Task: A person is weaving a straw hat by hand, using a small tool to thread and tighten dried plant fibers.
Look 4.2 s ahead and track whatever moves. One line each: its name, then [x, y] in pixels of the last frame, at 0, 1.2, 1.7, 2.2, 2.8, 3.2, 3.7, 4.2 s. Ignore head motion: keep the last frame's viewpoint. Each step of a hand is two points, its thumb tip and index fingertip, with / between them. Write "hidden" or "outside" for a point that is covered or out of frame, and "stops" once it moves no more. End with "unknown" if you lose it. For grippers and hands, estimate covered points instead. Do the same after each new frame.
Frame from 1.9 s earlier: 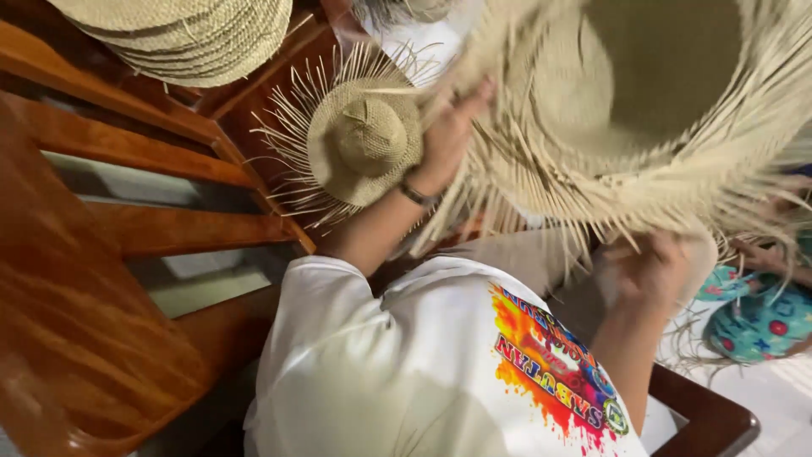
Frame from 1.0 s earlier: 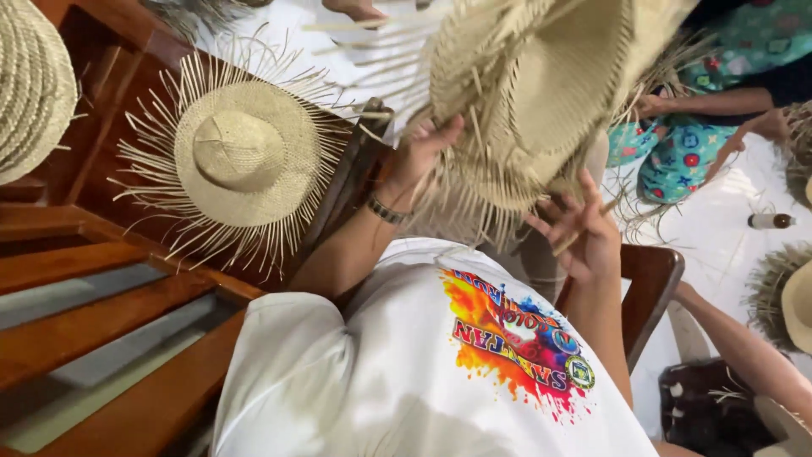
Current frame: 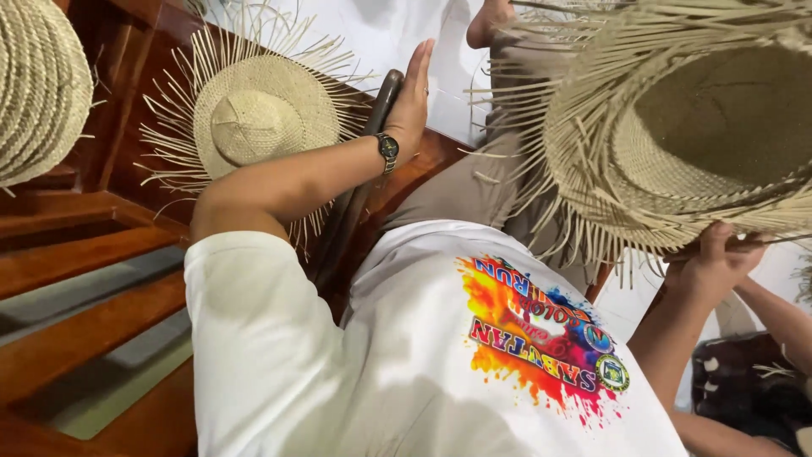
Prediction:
large unfinished straw hat: [698, 127] [651, 87] [655, 83] [640, 85] [604, 68] [535, 16] [538, 15] [541, 9]
small wooden-handled hook tool: [746, 242] hidden hidden hidden hidden hidden [704, 281] [710, 274]
left hand: [394, 115]/[418, 73] [468, 58]/[473, 56] [452, 47]/[446, 48] [450, 41]/[456, 47] [510, 71]/[519, 71] [455, 99]/[464, 87] [464, 83]/[454, 76] [459, 92]/[466, 58]
right hand: [726, 222]/[750, 227] [635, 185]/[681, 185] [646, 178]/[694, 177] [639, 182]/[673, 174] [625, 190]/[658, 177] [643, 209]/[654, 182] [697, 280]/[696, 303] [708, 254]/[701, 297]

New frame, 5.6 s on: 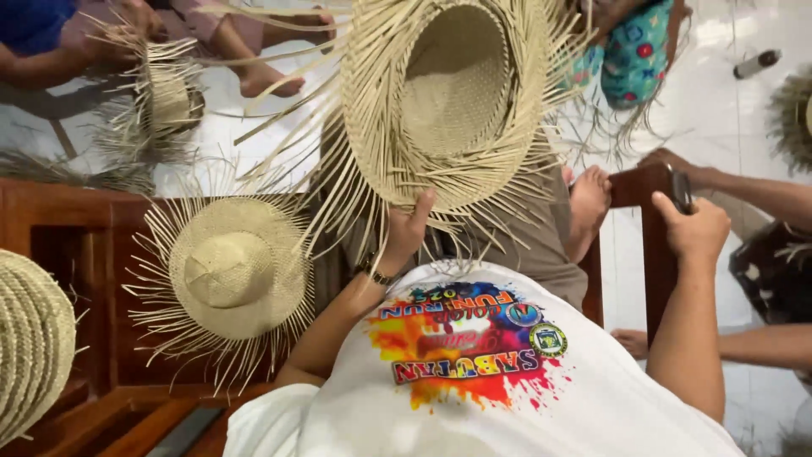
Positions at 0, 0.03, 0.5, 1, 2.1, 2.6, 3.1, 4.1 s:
large unfinished straw hat: [447, 95] [443, 95] [441, 75] [437, 98] hidden [421, 153] [457, 109] [470, 137]
left hand: [431, 197]/[432, 221] [430, 196]/[432, 219] [446, 187]/[440, 204] [475, 201]/[460, 210] [282, 262]/[189, 132] [327, 182]/[251, 124] [290, 181]/[224, 160] [346, 114]/[333, 104]
right hand: [657, 195]/[685, 227] [656, 196]/[688, 228] [655, 212]/[671, 221] [534, 111]/[545, 88] unknown

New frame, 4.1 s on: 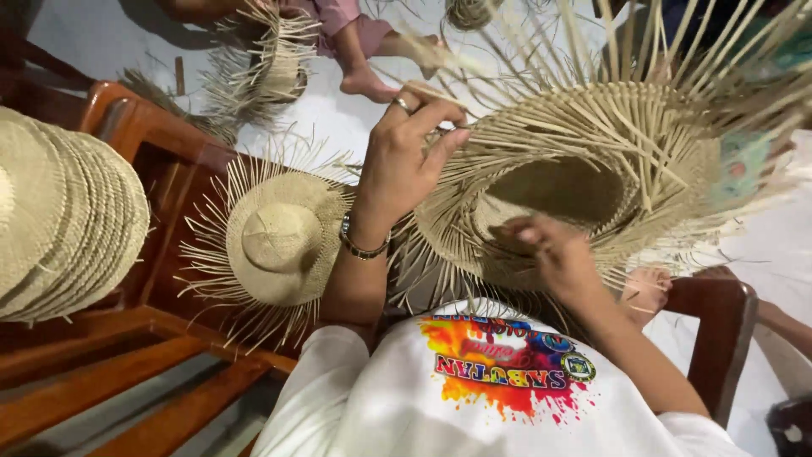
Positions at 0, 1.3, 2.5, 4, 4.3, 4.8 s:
large unfinished straw hat: [565, 190] [583, 183] [550, 194] stops
left hand: [468, 135]/[461, 124] [470, 135]/[474, 130] [460, 138]/[460, 136] [464, 135]/[468, 133] [464, 140]/[466, 141] [468, 139]/[469, 142]
right hand: [520, 246]/[512, 225] [476, 224]/[488, 189] [468, 223]/[462, 187] [464, 224]/[464, 186] [462, 218]/[466, 183] [457, 215]/[463, 183]

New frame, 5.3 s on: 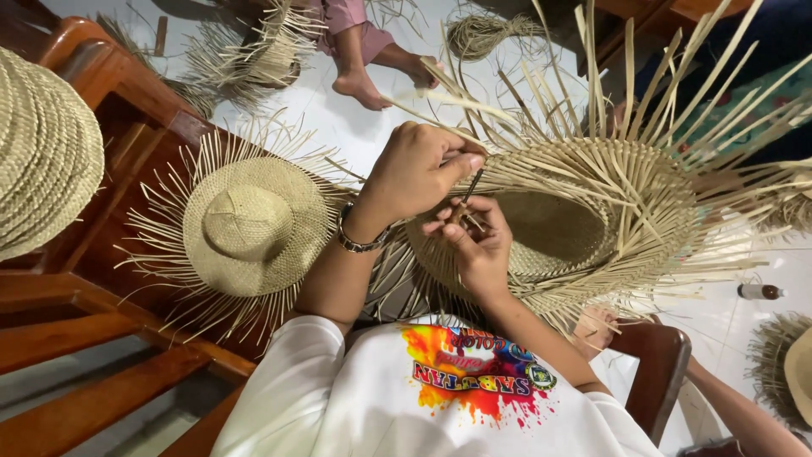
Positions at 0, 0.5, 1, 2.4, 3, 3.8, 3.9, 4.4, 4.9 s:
large unfinished straw hat: [553, 226] [550, 223] [550, 217] [552, 219] [546, 211] [548, 216] stops
left hand: [477, 161]/[472, 166] [472, 153]/[478, 153] [475, 149]/[480, 150] [479, 155]/[483, 156] [432, 174]/[457, 173] [490, 153]/[484, 157] [489, 152]/[483, 158] [483, 155]/[480, 166] [484, 155]/[487, 161]

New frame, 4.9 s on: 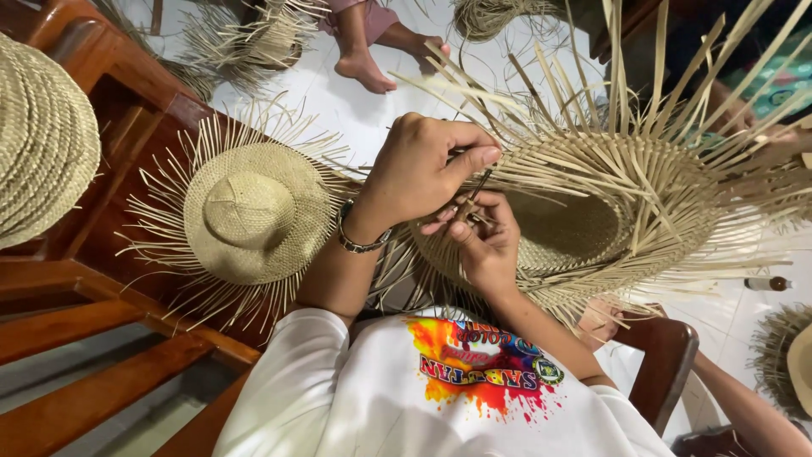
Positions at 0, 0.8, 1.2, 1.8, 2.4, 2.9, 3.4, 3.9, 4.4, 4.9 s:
large unfinished straw hat: [567, 218] [566, 215] [561, 218] [560, 217] [562, 213] [564, 214] [566, 209] [573, 211] [583, 214] [589, 214]
small wooden-handled hook tool: [468, 203] [469, 204] [467, 202] [467, 198] [470, 191] [475, 188] stops
left hand: [495, 148]/[498, 155] [492, 148]/[491, 158] [485, 151]/[444, 176] [482, 151]/[444, 174] [482, 147]/[451, 168] [483, 138]/[499, 140] [499, 106]/[477, 104] [431, 168]/[451, 151] [426, 155]/[485, 159] [461, 133]/[484, 132]
right hand: [455, 222]/[467, 197] [456, 227]/[466, 197] [456, 221]/[465, 195] [452, 221]/[465, 194] [461, 214]/[471, 180] [466, 208]/[473, 177] [466, 213]/[475, 190] [468, 211]/[473, 186] [465, 206]/[468, 179] [465, 207]/[468, 179]

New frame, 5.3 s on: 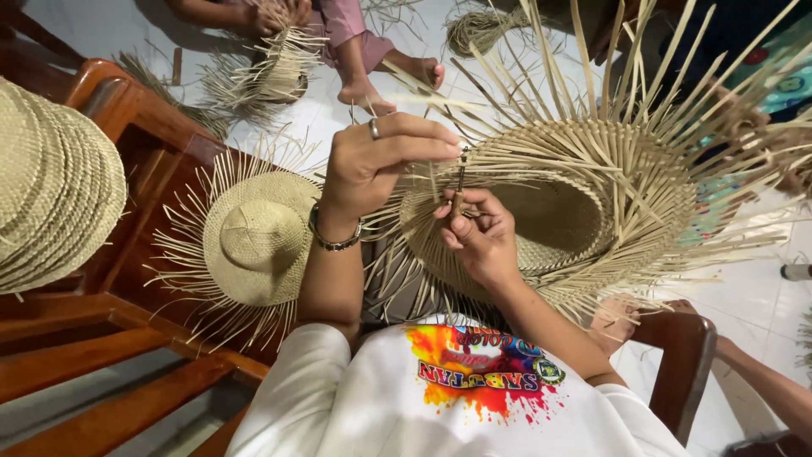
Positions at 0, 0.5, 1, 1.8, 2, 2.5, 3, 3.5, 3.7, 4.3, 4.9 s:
large unfinished straw hat: [548, 209] [532, 205] [539, 208] stops
left hand: [429, 141]/[457, 162] [424, 205]/[425, 219] [438, 127]/[448, 137] [443, 137]/[454, 137] [444, 131]/[455, 136] [442, 138]/[452, 131] [433, 137]/[453, 140] [437, 137]/[455, 139] [442, 137]/[458, 137] [446, 168]/[447, 166] [455, 138]/[444, 153]

